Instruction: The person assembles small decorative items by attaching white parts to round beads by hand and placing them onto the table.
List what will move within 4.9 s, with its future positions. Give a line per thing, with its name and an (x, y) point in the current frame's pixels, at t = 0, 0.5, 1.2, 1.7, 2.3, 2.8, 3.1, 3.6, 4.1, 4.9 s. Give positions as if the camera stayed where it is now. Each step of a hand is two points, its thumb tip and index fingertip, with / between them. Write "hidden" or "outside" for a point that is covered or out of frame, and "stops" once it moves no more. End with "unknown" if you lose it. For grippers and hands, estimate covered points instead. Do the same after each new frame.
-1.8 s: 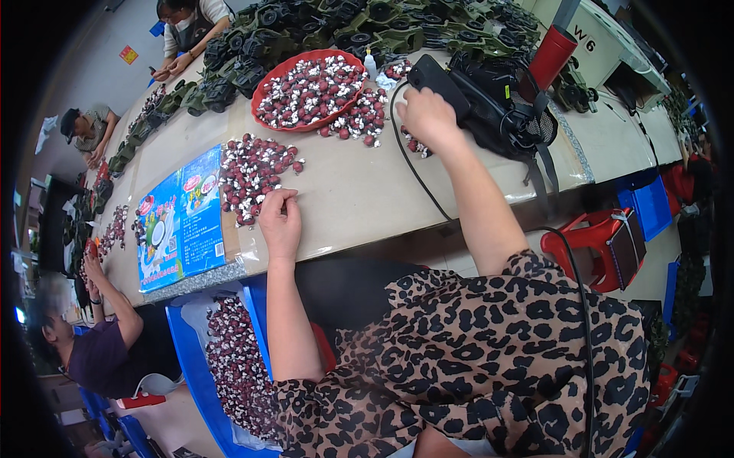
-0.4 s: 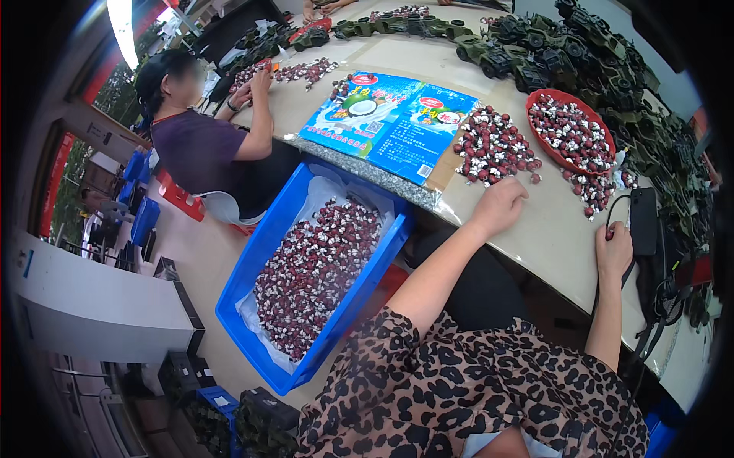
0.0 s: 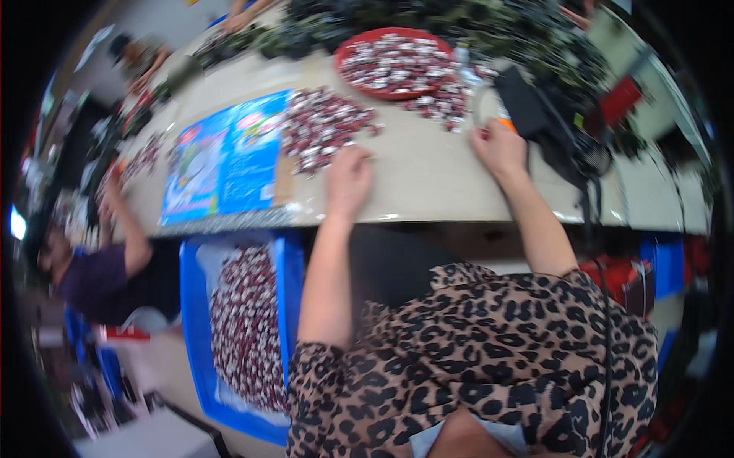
small maroon and white figurine: (483, 134) (440, 129) (429, 125) (379, 132) stops
small maroon and white figurine: hidden hidden (206, 184) (206, 184) (215, 184) (218, 173) (271, 125) (367, 89) (391, 109) hidden
left hand: (366, 164)/(369, 159) (374, 161)/(379, 158) (381, 159)/(386, 156) (255, 165)/(247, 158) (222, 185)/(215, 187) (227, 171)/(220, 175) (257, 132)/(272, 127) (348, 89)/(360, 93) (374, 108)/(368, 102) (445, 115)/(423, 109)
right hand: (479, 131)/(490, 136) (436, 130)/(448, 126) (432, 128)/(434, 119) (392, 150)/(388, 141) (389, 157)/(381, 149) (390, 159)/(384, 151) (376, 158)/(371, 148) (379, 151)/(375, 146) (396, 126)/(396, 123) (464, 93)/(470, 81)

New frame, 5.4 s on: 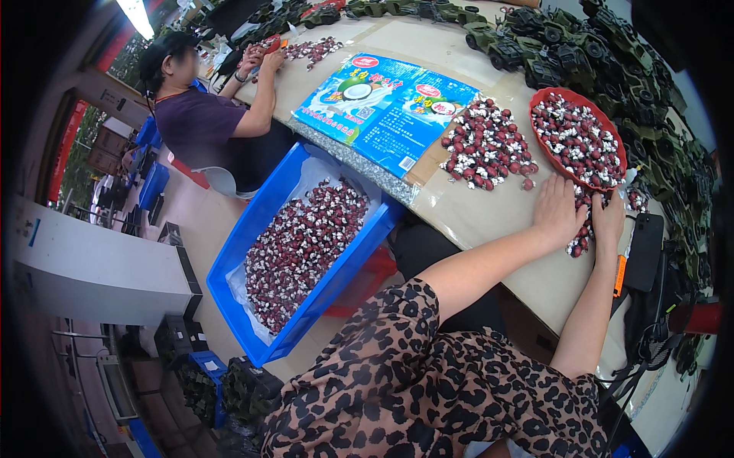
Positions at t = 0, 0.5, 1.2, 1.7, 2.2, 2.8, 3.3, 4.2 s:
small maroon and white figurine: (528, 183) (528, 183) (528, 183) (530, 180) (513, 192) stops
left hand: (583, 211)/(567, 182) (571, 206)/(559, 181) (563, 193)/(554, 168) (487, 176)/(491, 164) (506, 201)/(510, 179) (508, 203)/(509, 186) (506, 201)/(508, 182) (498, 194)/(508, 185)
right hand: (599, 195)/(610, 190) (582, 199)/(596, 196) (572, 205)/(589, 195) (524, 189)/(529, 179) (512, 196)/(507, 181) (517, 189)/(508, 185) (519, 191)/(509, 184) (515, 201)/(509, 196)

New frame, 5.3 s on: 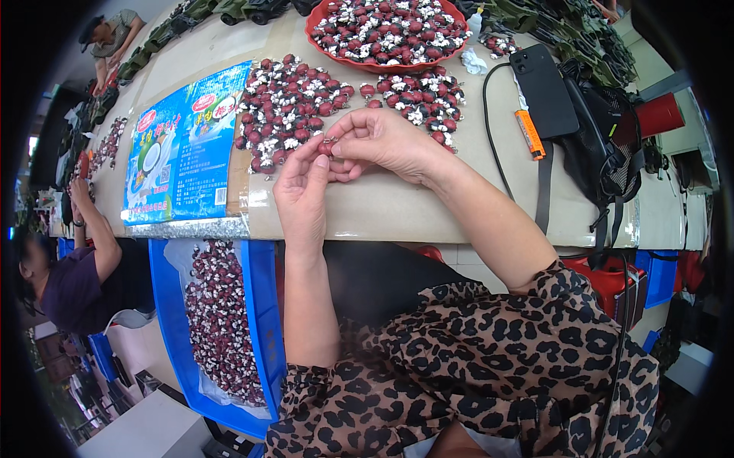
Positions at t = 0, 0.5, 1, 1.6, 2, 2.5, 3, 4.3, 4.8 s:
right hand: (334, 147)/(331, 143) (341, 155)/(338, 156) (339, 153)/(337, 155) (341, 154)/(340, 157) (339, 155)/(340, 157) (339, 158)/(341, 157) (338, 149)/(338, 150) (337, 153)/(331, 146) (338, 149)/(333, 140)

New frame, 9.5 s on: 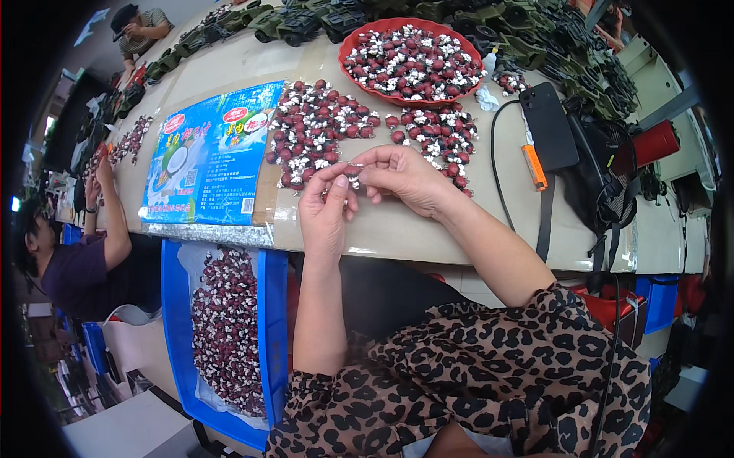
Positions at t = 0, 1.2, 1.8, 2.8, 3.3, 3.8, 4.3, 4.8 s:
small maroon and white figurine: (352, 175) (351, 174) (345, 179) (350, 174) (354, 158) (353, 162) (349, 160) (348, 166)
left hand: (343, 179)/(348, 168) (344, 181)/(348, 164) (336, 180)/(342, 171) (367, 191)/(375, 197) (359, 167)/(354, 152) (359, 175)/(352, 159) (353, 173)/(346, 157) (348, 178)/(345, 159)
right hand: (362, 176)/(354, 170) (362, 170)/(358, 171) (362, 167)/(357, 170) (347, 175)/(346, 158) (365, 152)/(360, 161) (361, 156)/(357, 165) (362, 159)/(352, 160) (361, 168)/(354, 162)

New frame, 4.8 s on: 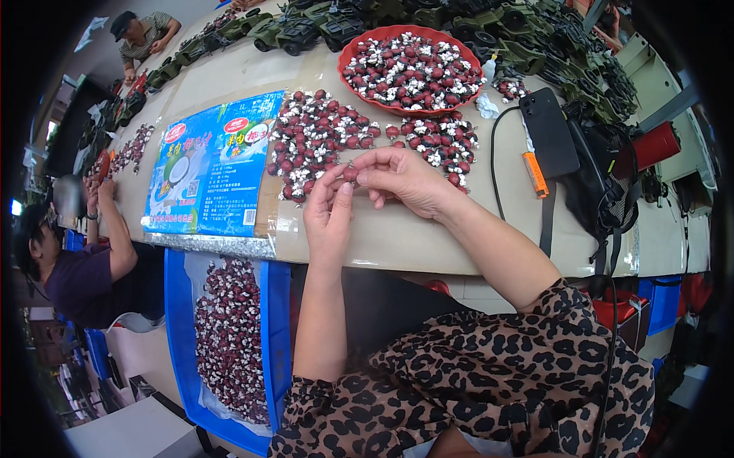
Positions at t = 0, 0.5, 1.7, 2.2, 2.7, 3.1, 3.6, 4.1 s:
left hand: (349, 187)/(347, 168) (340, 183)/(341, 166) (350, 187)/(349, 171) (348, 188)/(350, 173) (346, 186)/(344, 167) (346, 187)/(348, 170) (333, 183)/(345, 175) (336, 185)/(349, 172)

